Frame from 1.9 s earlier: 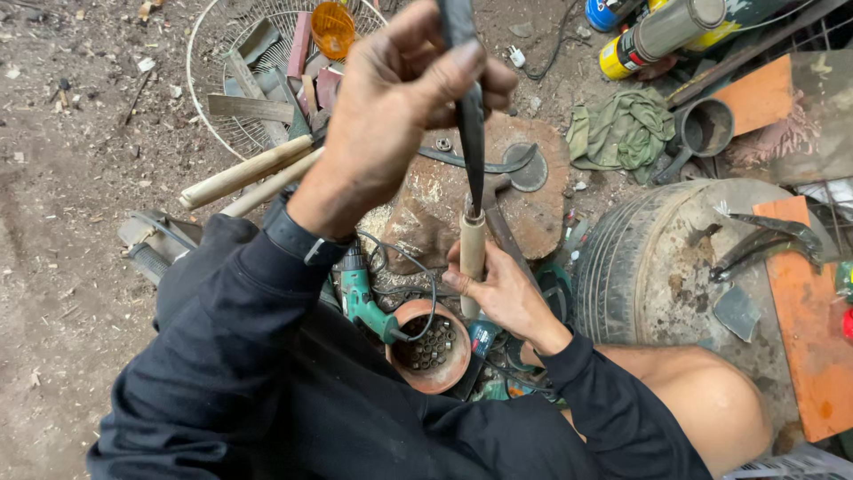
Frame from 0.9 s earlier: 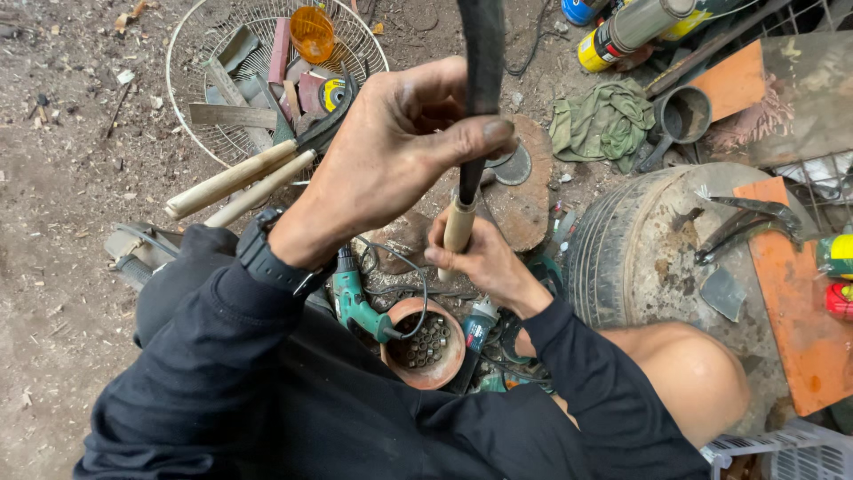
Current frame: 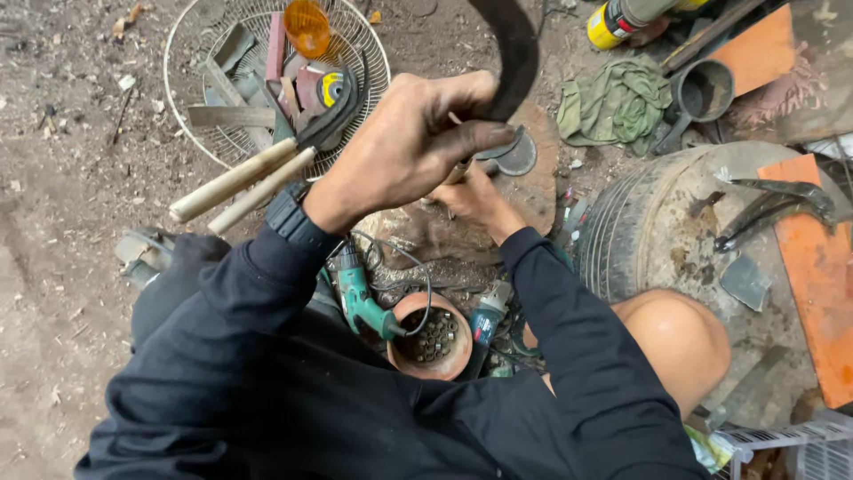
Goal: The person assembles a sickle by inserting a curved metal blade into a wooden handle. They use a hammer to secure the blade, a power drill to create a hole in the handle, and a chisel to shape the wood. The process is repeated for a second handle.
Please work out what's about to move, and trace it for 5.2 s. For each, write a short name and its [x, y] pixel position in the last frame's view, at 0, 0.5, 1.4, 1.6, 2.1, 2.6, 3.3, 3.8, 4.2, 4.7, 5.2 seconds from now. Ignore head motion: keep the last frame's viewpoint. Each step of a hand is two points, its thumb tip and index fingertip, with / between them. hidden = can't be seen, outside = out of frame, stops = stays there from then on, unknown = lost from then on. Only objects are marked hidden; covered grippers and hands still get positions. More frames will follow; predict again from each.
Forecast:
curved metal sickle blade: [517, 60] [587, 266] outside outside outside outside [312, 8] [350, 21] [397, 37] [449, 31] [592, 33]
pale wooden handle: [454, 176] [457, 187] [466, 226] [461, 242] [473, 243] [439, 264] [445, 298] [450, 292] [444, 267] [454, 249] [463, 262]
left hand: [499, 135]/[473, 134] [537, 241]/[526, 215] outside outside outside/[379, 16] outside outside outside/[382, 28] outside/[443, 37] [493, 50]/[481, 89] [573, 131]/[534, 111]
right hand: [418, 188]/[414, 156] [450, 193]/[455, 161] [455, 170]/[416, 144] [476, 147]/[402, 142] [476, 171]/[406, 136] [404, 226]/[396, 211] [406, 265]/[398, 245] [413, 250]/[397, 238] [408, 254]/[413, 238] [414, 231]/[431, 243] [444, 252]/[453, 263]

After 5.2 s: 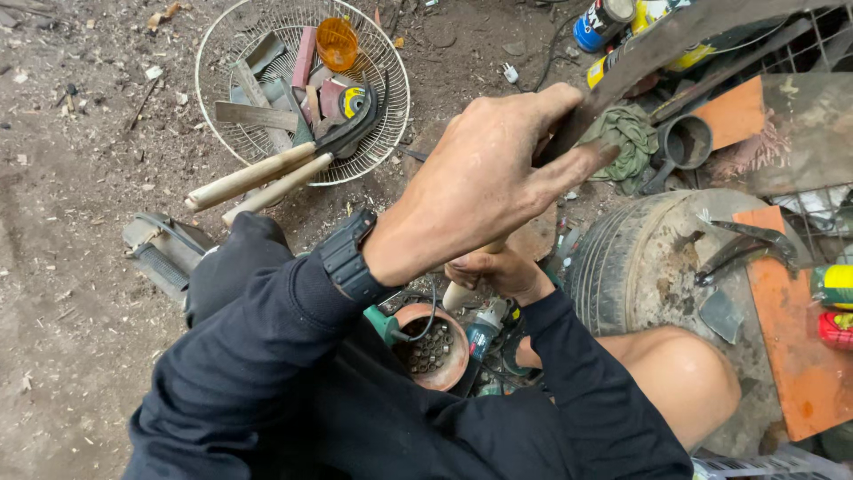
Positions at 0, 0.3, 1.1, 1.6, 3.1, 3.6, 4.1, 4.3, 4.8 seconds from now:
curved metal sickle blade: [626, 73] [539, 103] [621, 86] hidden outside outside [364, 8] [361, 4] [355, 35]
pale wooden handle: [473, 273] [478, 258] [468, 291] [460, 198] [435, 238] [442, 253] [455, 257] [454, 253] [427, 255]
left hand: [605, 150]/[568, 133] [556, 129]/[530, 134] [593, 150]/[577, 141] [567, 55]/[620, 18] outside/[421, 3] outside/[382, 22] [342, 2]/[382, 36] [345, 3]/[382, 36] [357, 1]/[373, 41]
right hand: [457, 261]/[462, 274] [457, 236]/[461, 242] [470, 269]/[473, 275] [495, 169]/[485, 156] [429, 238]/[419, 173] [418, 251]/[418, 223] [428, 249]/[421, 226] [425, 248]/[425, 226] [417, 271]/[417, 249]

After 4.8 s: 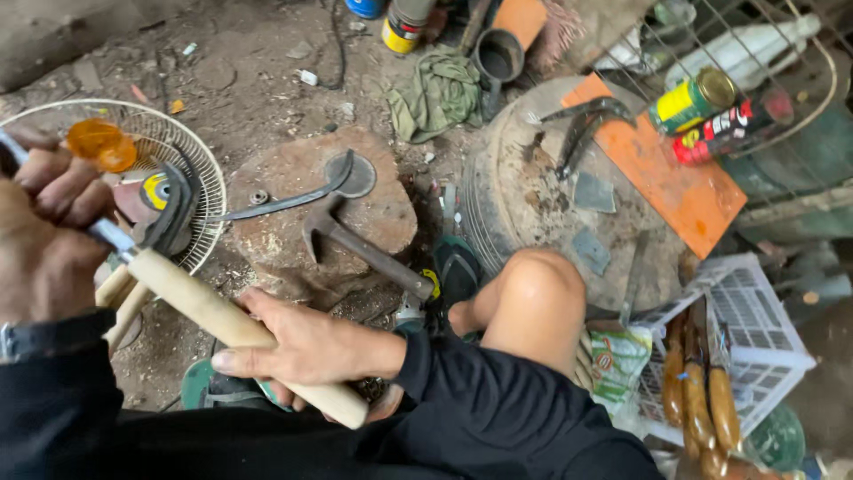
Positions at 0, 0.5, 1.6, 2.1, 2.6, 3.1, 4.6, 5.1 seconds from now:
curved metal sickle blade: [20, 157] [117, 146] [36, 187] [72, 196] [84, 201] [98, 202] [112, 157] [116, 152]
pale wooden handle: [240, 333] [318, 326] [309, 318] [310, 331] [314, 339] [313, 342] [303, 351] [321, 337]
left hand: outside/[43, 153] [71, 118]/[152, 148] outside outside/[52, 154] outside/[70, 161] outside/[115, 174] [10, 140]/[159, 120] [62, 153]/[183, 143]
right hand: [224, 364]/[235, 329] [279, 323]/[291, 278] [290, 328]/[306, 270] [280, 353]/[295, 314] [271, 358]/[289, 312] [264, 356]/[282, 328] [282, 313]/[236, 289] [300, 251]/[234, 265]

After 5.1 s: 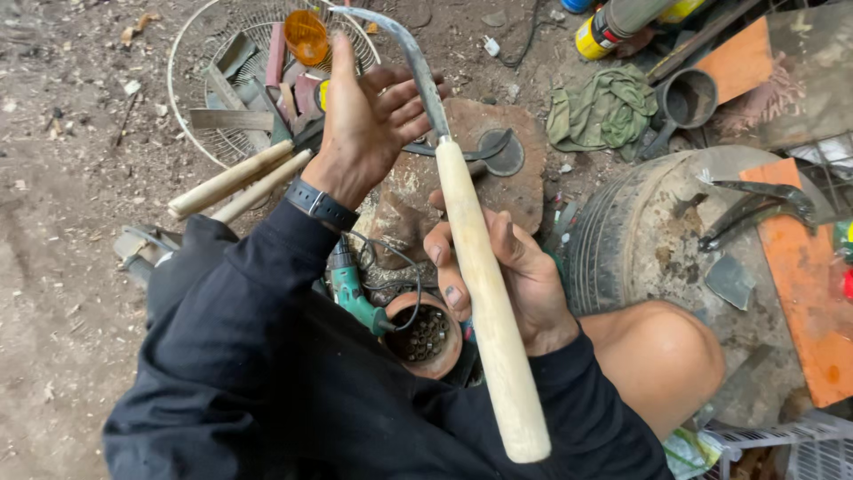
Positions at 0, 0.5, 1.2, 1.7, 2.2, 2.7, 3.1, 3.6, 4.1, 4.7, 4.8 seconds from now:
curved metal sickle blade: [413, 56] [567, 24] [660, 21] [559, 30] outside outside outside outside [453, 5] [449, 16] [444, 19]
pale wooden handle: [488, 296] [482, 244] [491, 177] [443, 173] [444, 167] [467, 216] [462, 231] [467, 240] [470, 222] stops
left hand: [334, 39]/[408, 68] [420, 87]/[439, 101] [423, 76]/[438, 83] [383, 57]/[401, 54] [460, 127]/[470, 77] [465, 119]/[480, 77] [417, 59]/[435, 55] [417, 68]/[440, 67] [425, 81]/[456, 92] [441, 98]/[456, 92] [438, 98]/[454, 94]
right hand: [516, 211]/[436, 196] [494, 227]/[485, 177] [488, 143]/[504, 149] [427, 148]/[442, 149] [439, 155]/[458, 114] [437, 224]/[460, 189] [433, 246]/[450, 208] [498, 239]/[456, 188] [465, 231]/[476, 176] [481, 217]/[480, 172] [486, 215]/[482, 169]

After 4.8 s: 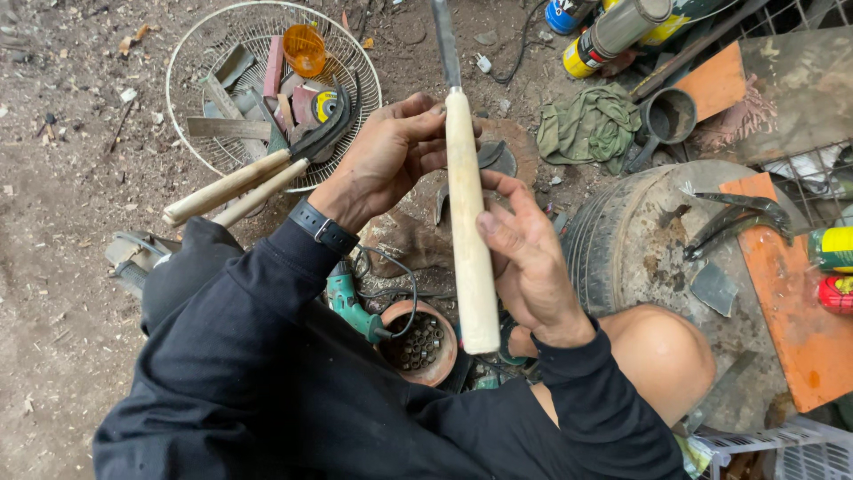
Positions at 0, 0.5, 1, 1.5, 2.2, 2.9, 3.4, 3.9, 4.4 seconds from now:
curved metal sickle blade: [445, 33] [433, 32] [548, 90] [487, 142] [321, 125] [338, 112] stops
pale wooden handle: [468, 220] [466, 218] [318, 131] [274, 89] [212, 195] [240, 161] stops
left hand: [439, 107]/[454, 104] [438, 114]/[455, 112] [393, 128]/[407, 124] [357, 120]/[387, 105] [267, 154]/[261, 144] [320, 185]/[320, 180] [752, 428]/[802, 436] [598, 373]/[589, 367] [581, 378]/[576, 366]
right hand: [485, 218]/[480, 175] [476, 218]/[477, 180] [463, 222]/[462, 204] [446, 248]/[446, 233] [438, 263]/[439, 241] [543, 316]/[548, 297] [695, 442]/[692, 436] [511, 406]/[534, 401] [483, 405]/[526, 396]

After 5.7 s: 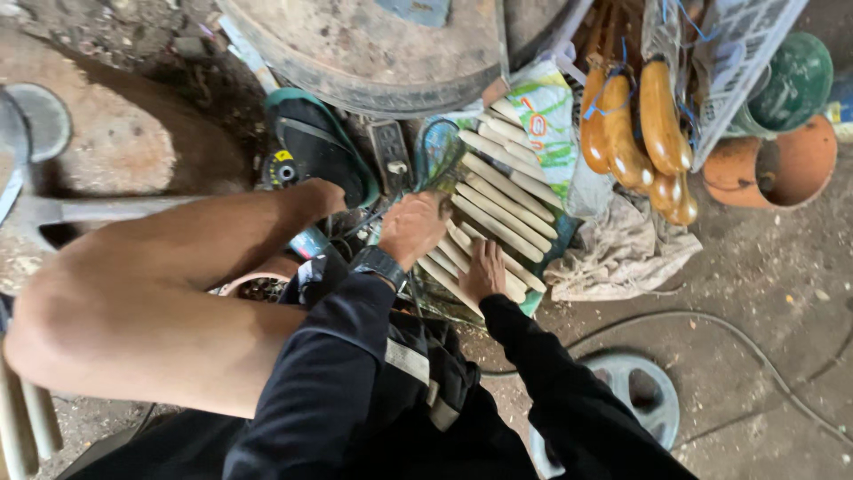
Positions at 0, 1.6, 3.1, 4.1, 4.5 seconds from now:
bunch of pale wooden handles: [460, 267] outside [99, 461] outside outside
left hand: [448, 208]/[432, 203] outside [49, 409]/[41, 424] outside outside
right hand: [456, 270]/[474, 239] outside outside/[23, 458] [83, 351]/[89, 331] [303, 335]/[305, 325]

